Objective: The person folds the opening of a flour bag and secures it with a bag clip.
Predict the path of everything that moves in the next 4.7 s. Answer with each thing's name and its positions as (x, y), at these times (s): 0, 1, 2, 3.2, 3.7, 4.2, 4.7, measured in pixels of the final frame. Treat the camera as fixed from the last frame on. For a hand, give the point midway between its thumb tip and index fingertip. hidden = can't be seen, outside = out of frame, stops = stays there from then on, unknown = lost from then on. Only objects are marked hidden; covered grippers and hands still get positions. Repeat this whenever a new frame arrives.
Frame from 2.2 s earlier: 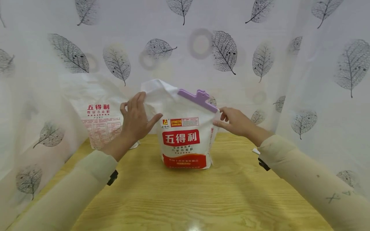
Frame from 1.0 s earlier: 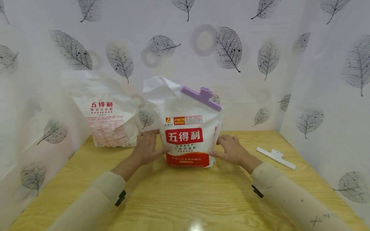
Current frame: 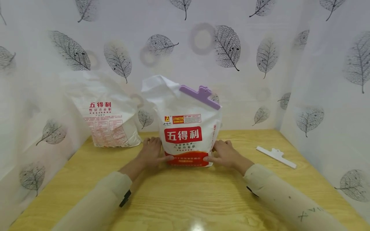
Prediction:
red-label flour bag with purple clip: (184, 124) (185, 119) (185, 113) (185, 110) stops
left hand: (170, 146) (170, 143) (172, 136) (171, 137) (170, 136) (170, 136) (169, 140)
right hand: (203, 151) (203, 145) (207, 142) (207, 138) (207, 136) (206, 141) (202, 144)

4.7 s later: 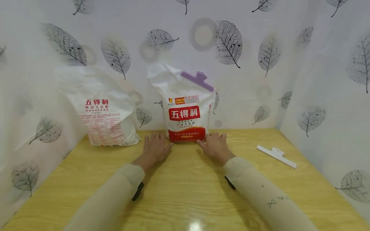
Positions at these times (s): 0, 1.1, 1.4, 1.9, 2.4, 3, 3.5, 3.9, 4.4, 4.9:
left hand: (168, 139) (158, 146) (156, 147) (151, 147) (145, 147) (134, 148) (124, 148) (115, 150) (105, 149) (102, 147)
right hand: (201, 143) (194, 145) (192, 146) (189, 146) (189, 146) (187, 149) (184, 148) (176, 147) (170, 148) (164, 146)

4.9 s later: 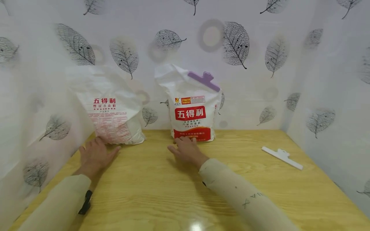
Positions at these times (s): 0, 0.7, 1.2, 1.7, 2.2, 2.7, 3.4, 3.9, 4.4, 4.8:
white flour bag with red fine print: (107, 107) (107, 107) (107, 107) (113, 107) (118, 107) (122, 108) (125, 109) (127, 113) (127, 117) (127, 117)
left hand: (109, 145) (106, 139) (105, 141) (109, 141) (113, 141) (117, 139) (122, 145) (123, 149) (122, 152) (126, 149)
right hand: (170, 145) (160, 147) (160, 148) (157, 148) (156, 145) (155, 144) (157, 144) (157, 144) (155, 146) (155, 147)

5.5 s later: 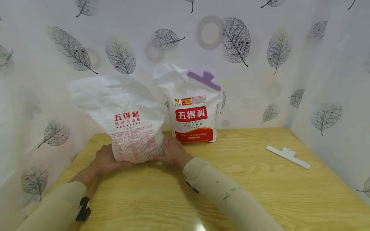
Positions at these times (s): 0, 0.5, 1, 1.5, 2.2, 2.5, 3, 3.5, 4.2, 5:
white flour bag with red fine print: (127, 121) (129, 122) (132, 123) (135, 124) (141, 124) (144, 125) (149, 125) (154, 125) (163, 125) (175, 125)
left hand: (128, 154) (130, 155) (133, 156) (135, 158) (141, 160) (144, 160) (146, 160) (150, 159) (157, 159) (166, 160)
right hand: (156, 152) (159, 153) (162, 154) (165, 156) (170, 157) (173, 157) (177, 157) (180, 155) (188, 156) (199, 158)

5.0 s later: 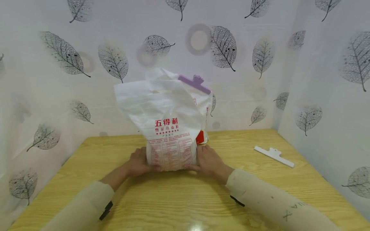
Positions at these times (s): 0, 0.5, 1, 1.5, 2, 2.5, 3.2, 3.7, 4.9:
white flour bag with red fine print: (166, 126) (174, 126) (177, 126) stops
left hand: (158, 161) (164, 160) (162, 156) (148, 131) (138, 110) (134, 88) (165, 82) (188, 86) (178, 96)
right hand: (190, 159) (197, 161) (202, 157) (209, 140) (212, 123) (212, 117) (206, 117) (206, 117) (208, 124)

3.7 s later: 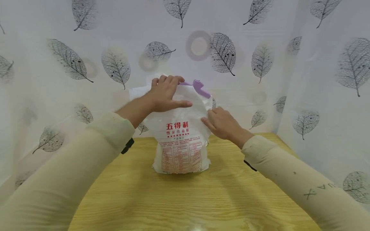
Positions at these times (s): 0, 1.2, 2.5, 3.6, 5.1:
white bag clip: (272, 159) (272, 159) (272, 159) (272, 159) (265, 156)
left hand: (187, 91) (178, 101) (176, 102) stops
right hand: (206, 120) (207, 128) (217, 130) (256, 141) (272, 157)

